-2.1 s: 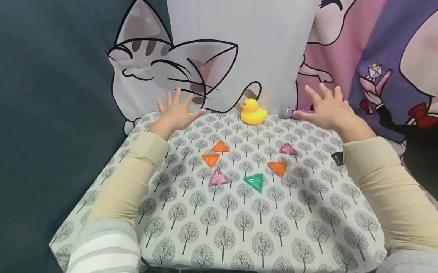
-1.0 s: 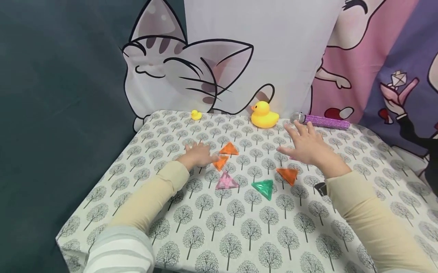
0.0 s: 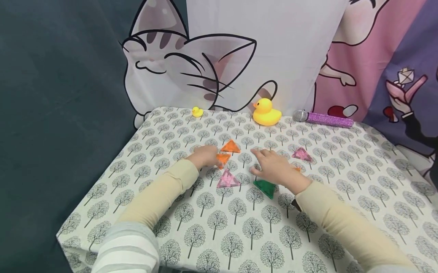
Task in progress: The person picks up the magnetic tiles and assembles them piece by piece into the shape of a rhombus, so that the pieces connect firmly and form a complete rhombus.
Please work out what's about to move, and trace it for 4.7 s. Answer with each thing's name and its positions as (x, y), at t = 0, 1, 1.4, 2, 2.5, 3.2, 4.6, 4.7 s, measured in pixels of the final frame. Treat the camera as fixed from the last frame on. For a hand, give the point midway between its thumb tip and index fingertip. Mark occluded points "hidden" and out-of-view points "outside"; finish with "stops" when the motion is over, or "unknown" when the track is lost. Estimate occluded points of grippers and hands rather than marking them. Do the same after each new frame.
orange triangular magnetic tile: (223, 160) (225, 158) (225, 158) (217, 167) (219, 172) stops
orange triangular magnetic tile: (231, 147) (231, 147) (231, 147) (231, 147) (231, 147) (231, 147) (241, 157) (241, 157)
right hand: (250, 160) (233, 185) (232, 185) (232, 185) (232, 185) (229, 168) (246, 168) (245, 165)

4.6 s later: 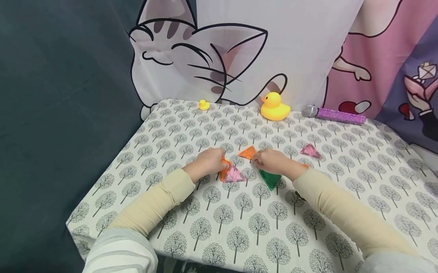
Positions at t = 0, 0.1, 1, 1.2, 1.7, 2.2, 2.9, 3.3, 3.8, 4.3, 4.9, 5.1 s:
orange triangular magnetic tile: (224, 169) (225, 169) (227, 169) (226, 169) (227, 170) (230, 171) (242, 167) stops
orange triangular magnetic tile: (248, 153) (248, 153) (249, 154) (249, 154) (241, 164) (240, 167) (247, 168) stops
orange triangular magnetic tile: (306, 165) (306, 165) (306, 165) (306, 165) (306, 165) (306, 165) (306, 165) (306, 165) (303, 169) (304, 169) (298, 180) (294, 180)
left hand: (225, 165) (225, 165) (225, 166) (225, 166) (227, 166) (231, 168) (240, 164) (256, 168) (267, 177) stops
right hand: (254, 164) (252, 161) (250, 154) (249, 156) (241, 168) (237, 173) (262, 165) (277, 164) (298, 170) (302, 172) (290, 182) (285, 181)

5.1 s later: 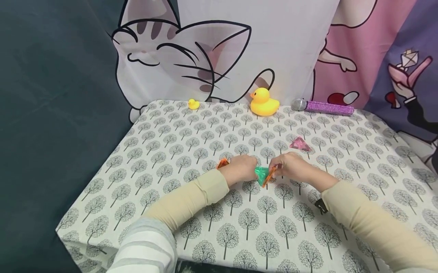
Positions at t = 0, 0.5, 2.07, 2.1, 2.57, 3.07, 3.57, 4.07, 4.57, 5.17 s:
green triangular magnetic tile: (261, 174) (263, 175) (264, 167) stops
pink triangular magnetic tile: (300, 144) (300, 144) (298, 145) (297, 144) (293, 143) (291, 142) (289, 150) (289, 154) (278, 165) (274, 166)
right hand: (272, 177) (269, 176) (298, 146) (298, 147) (297, 147) (290, 146) (289, 152) (291, 153) (281, 166) (276, 170)

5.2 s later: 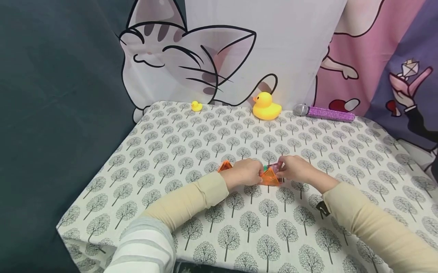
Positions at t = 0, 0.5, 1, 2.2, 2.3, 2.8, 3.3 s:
orange triangular magnetic tile: (223, 165) (223, 165) (223, 165) (234, 174) (234, 174) (239, 173) hidden
orange triangular magnetic tile: (229, 164) (229, 164) (229, 164) (235, 163) (236, 163) (240, 162) hidden
pink triangular magnetic tile: hidden hidden (226, 175) (242, 173) (242, 172) (246, 172) hidden
green triangular magnetic tile: (266, 168) (264, 168) (262, 171) (259, 171) (257, 171) (254, 170) hidden
orange triangular magnetic tile: (270, 178) (269, 177) (268, 177) (266, 174) (265, 174) (261, 175) hidden
pink triangular magnetic tile: (276, 169) (277, 174) (277, 174) (264, 163) (263, 162) (258, 163) hidden
left hand: (260, 181) (260, 179) (234, 155) (230, 171) (231, 171) (236, 171) unknown
right hand: (278, 173) (280, 176) (277, 177) (268, 170) (266, 169) (262, 169) unknown

